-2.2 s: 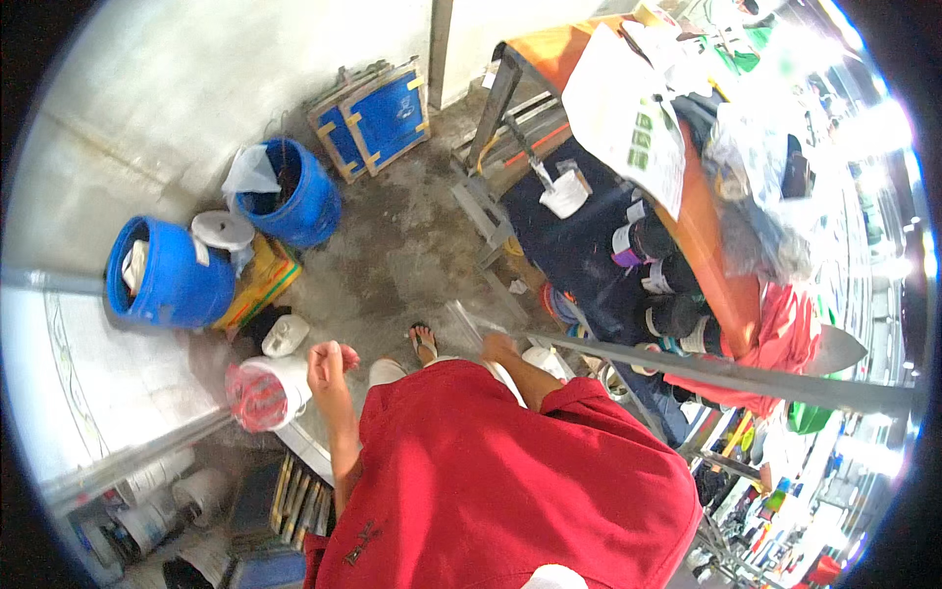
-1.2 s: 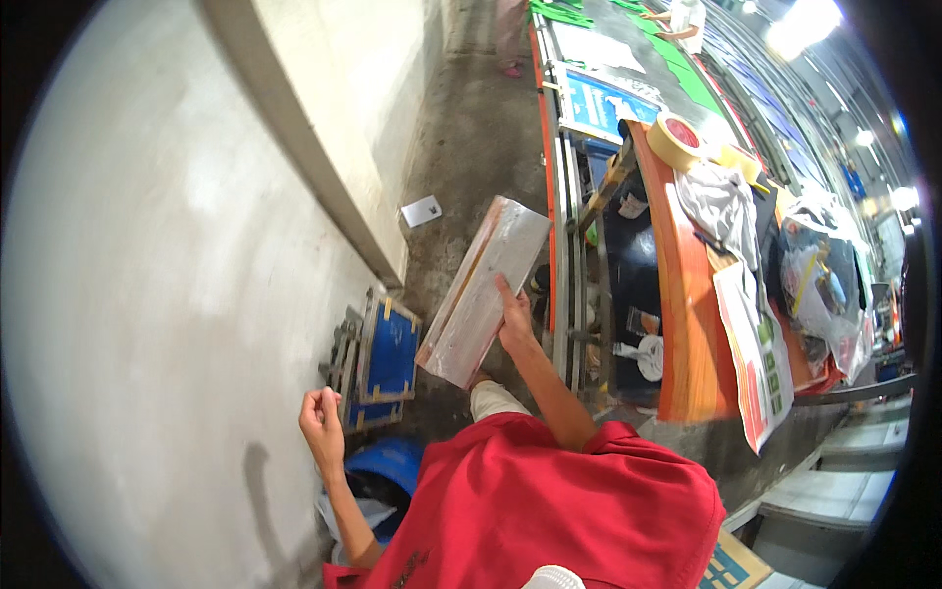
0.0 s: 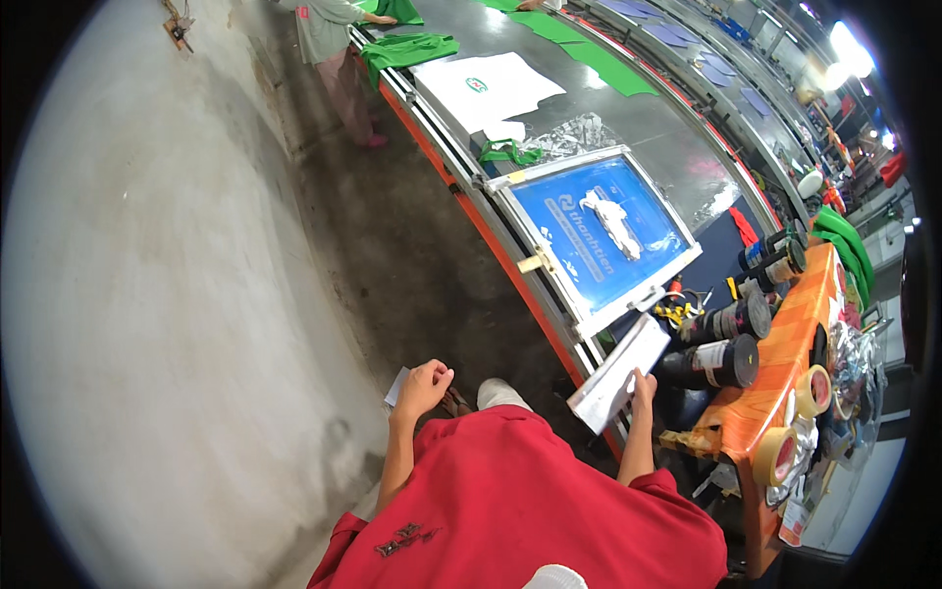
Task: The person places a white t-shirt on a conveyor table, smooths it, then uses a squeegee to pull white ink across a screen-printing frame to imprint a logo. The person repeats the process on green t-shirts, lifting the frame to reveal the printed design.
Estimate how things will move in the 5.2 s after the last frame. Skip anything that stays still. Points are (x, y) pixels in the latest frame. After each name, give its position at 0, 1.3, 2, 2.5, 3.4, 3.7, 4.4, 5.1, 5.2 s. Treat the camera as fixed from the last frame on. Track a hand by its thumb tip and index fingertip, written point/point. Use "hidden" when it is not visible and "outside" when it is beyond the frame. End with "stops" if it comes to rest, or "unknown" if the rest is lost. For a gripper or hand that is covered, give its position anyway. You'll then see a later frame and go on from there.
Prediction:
white t-shirt panel with CNC logo: (486, 87) (486, 87) (494, 85) (488, 91) (493, 122) (495, 106) (490, 103) (483, 87) (481, 85)
left hand: (451, 372)/(444, 373) (410, 89)/(413, 96) (444, 70)/(440, 75) (430, 73)/(415, 78) (427, 82)/(425, 85) (473, 79)/(472, 82) (526, 72)/(525, 72) (466, 64)/(456, 68) (463, 61)/(452, 64)
right hand: (634, 370)/(639, 373) (489, 155)/(480, 156) (503, 96)/(494, 99) (474, 118)/(460, 126) (567, 104)/(569, 103) (555, 89)/(555, 92) (524, 76)/(537, 79) (485, 80)/(484, 92) (482, 77)/(481, 89)

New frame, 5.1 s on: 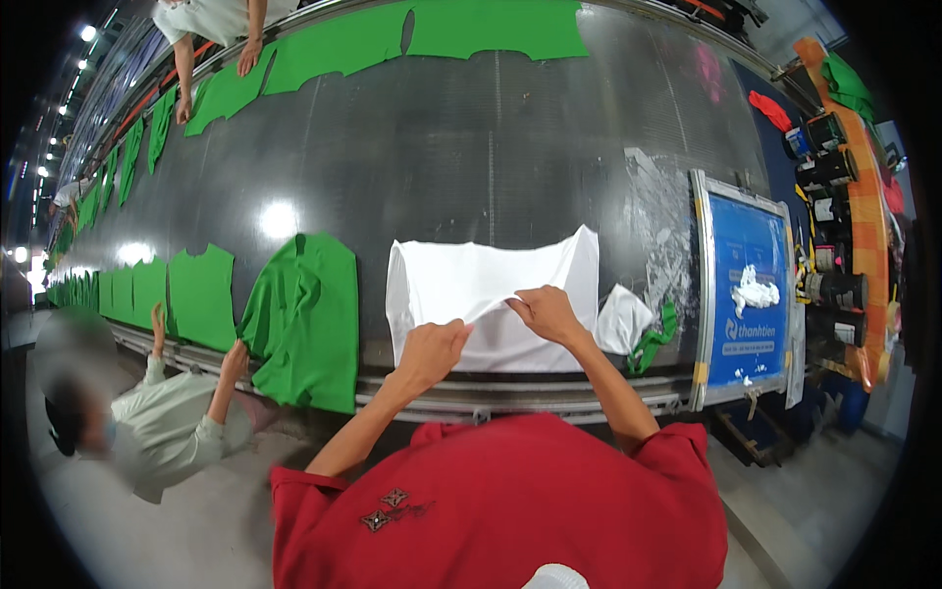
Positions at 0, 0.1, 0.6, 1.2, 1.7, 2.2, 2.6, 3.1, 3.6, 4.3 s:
white t-shirt panel with CNC logo: (493, 294) (493, 300) (488, 339) (463, 431) (444, 465) outside (432, 587) (521, 314) (516, 381) (482, 341)
left hand: (468, 325)/(454, 339) (466, 335)/(452, 349) (458, 407)/(443, 425) (457, 524)/(444, 526) (435, 538)/(420, 540) outside (403, 587)/(390, 573) (340, 376)/(338, 338) (404, 385)/(425, 365) (276, 330)/(301, 317)
right hand: (506, 300)/(519, 309) (502, 304)/(516, 313) (503, 389)/(516, 396) (508, 487)/(520, 488) (513, 504)/(527, 509) outside outside/(554, 573) (764, 280)/(747, 196) (669, 345)/(657, 336) (676, 299)/(671, 280)

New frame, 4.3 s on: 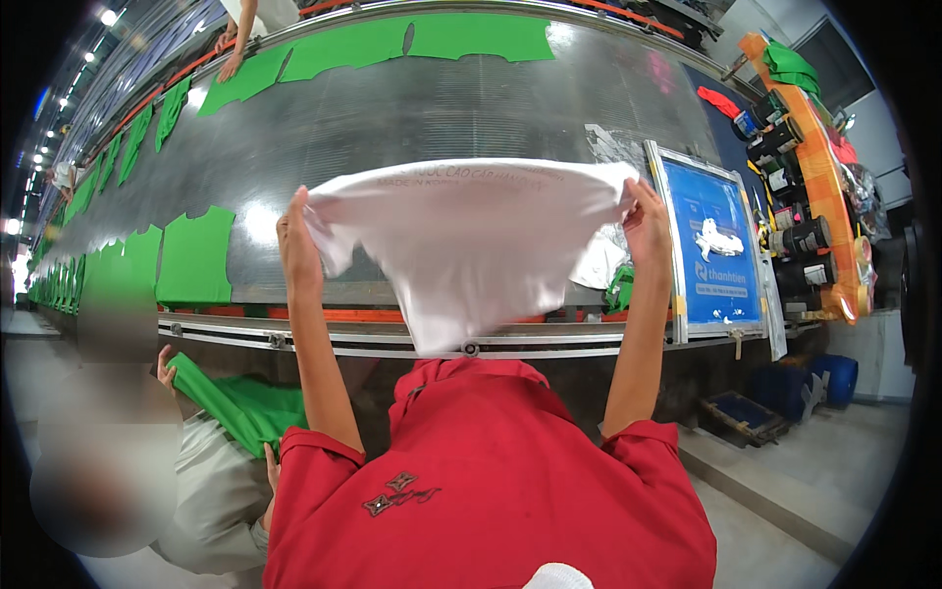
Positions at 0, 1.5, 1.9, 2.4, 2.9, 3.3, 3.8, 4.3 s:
white t-shirt panel with CNC logo: (471, 243) (480, 263) (482, 247) (480, 241) (480, 241) (480, 241) (483, 252) (480, 240)
left hand: (300, 187)/(318, 196) (432, 329)/(430, 328) (438, 313)/(423, 321) (471, 320)/(466, 324) (467, 319)/(463, 322) (417, 240)/(422, 245) (422, 179)/(417, 179) (391, 164)/(385, 169)
right hand: (630, 183)/(624, 175) (527, 312)/(525, 303) (500, 324)/(512, 327) (617, 425)/(548, 446) (587, 434)/(542, 445) (542, 242)/(539, 240) (544, 193)/(546, 180) (552, 170)/(556, 171)

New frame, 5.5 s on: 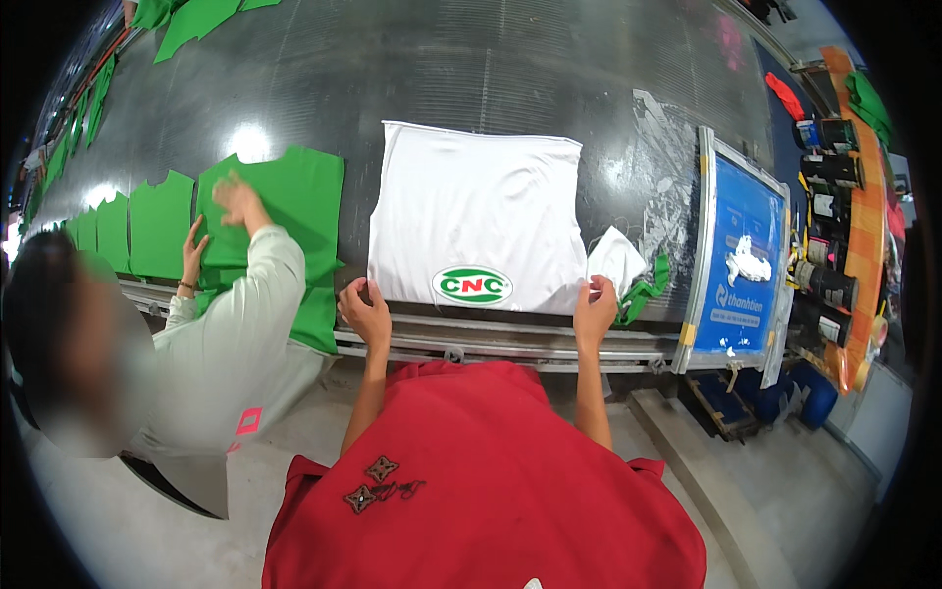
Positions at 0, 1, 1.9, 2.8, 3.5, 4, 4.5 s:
left hand: (374, 281)/(366, 280) (352, 281)/(347, 283) (361, 284)/(356, 283) (372, 247)/(365, 244) (377, 246)/(368, 240) (362, 245)/(350, 233) (472, 184)/(469, 150)
right hand: (584, 285)/(592, 280) (588, 293)/(590, 295) (594, 297)/(603, 291) (574, 254)/(580, 255) (576, 252)/(586, 247) (581, 258)/(590, 249) (472, 198)/(476, 163)

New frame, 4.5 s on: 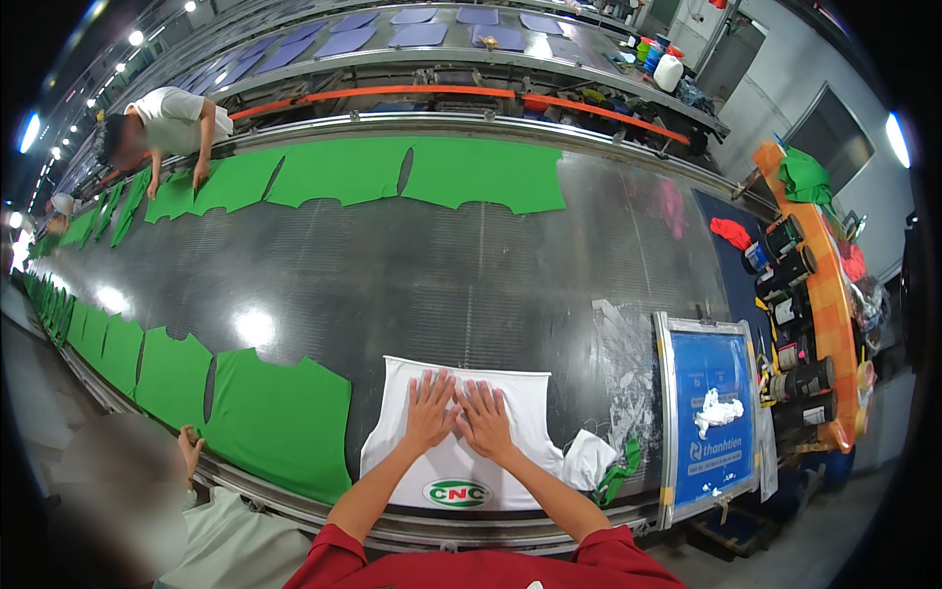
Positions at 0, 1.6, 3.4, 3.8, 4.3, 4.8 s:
left hand: (459, 409)/(455, 380) (469, 457)/(467, 428) (477, 445)/(474, 417) (427, 416)/(408, 390) (439, 431)/(425, 402) (428, 372)/(414, 346)

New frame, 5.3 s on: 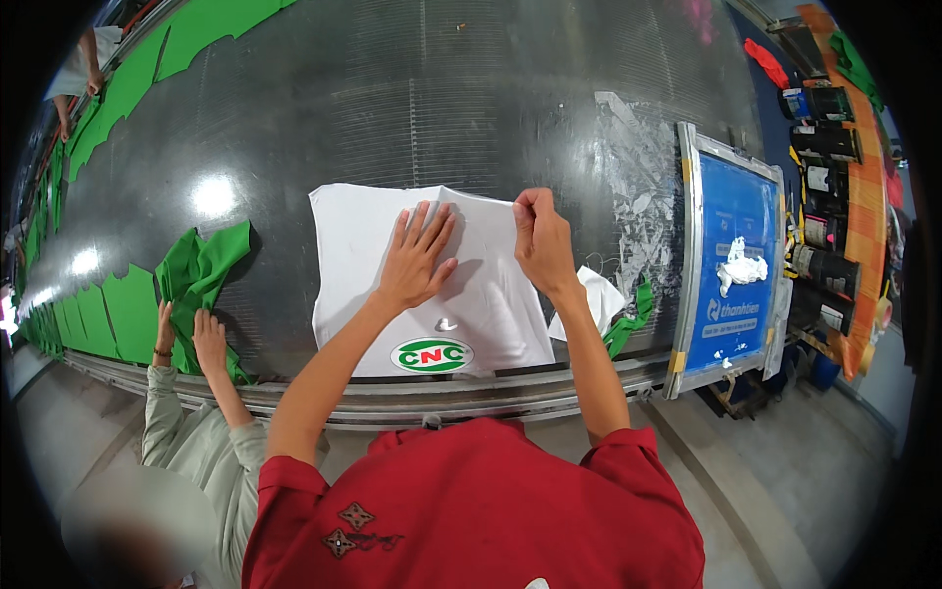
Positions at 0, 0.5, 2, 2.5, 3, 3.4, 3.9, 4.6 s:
small white scrap: (446, 325) (446, 325) (446, 325) (451, 315) (494, 358) (493, 357) (510, 359) (532, 441)
left hand: (451, 261)/(452, 217) (492, 250)/(517, 219) (359, 213)/(333, 182) (399, 294)/(373, 266) (418, 346)/(392, 321) (413, 346)/(386, 321) (420, 358)/(400, 341) (451, 462)/(452, 465)
right hand: (518, 205)/(522, 203) (533, 182)/(536, 183) (515, 308)/(525, 295) (451, 310)/(457, 300) (492, 331)/(497, 325) (493, 335)/(494, 332) (516, 340)/(512, 333) (531, 429)/(529, 428)

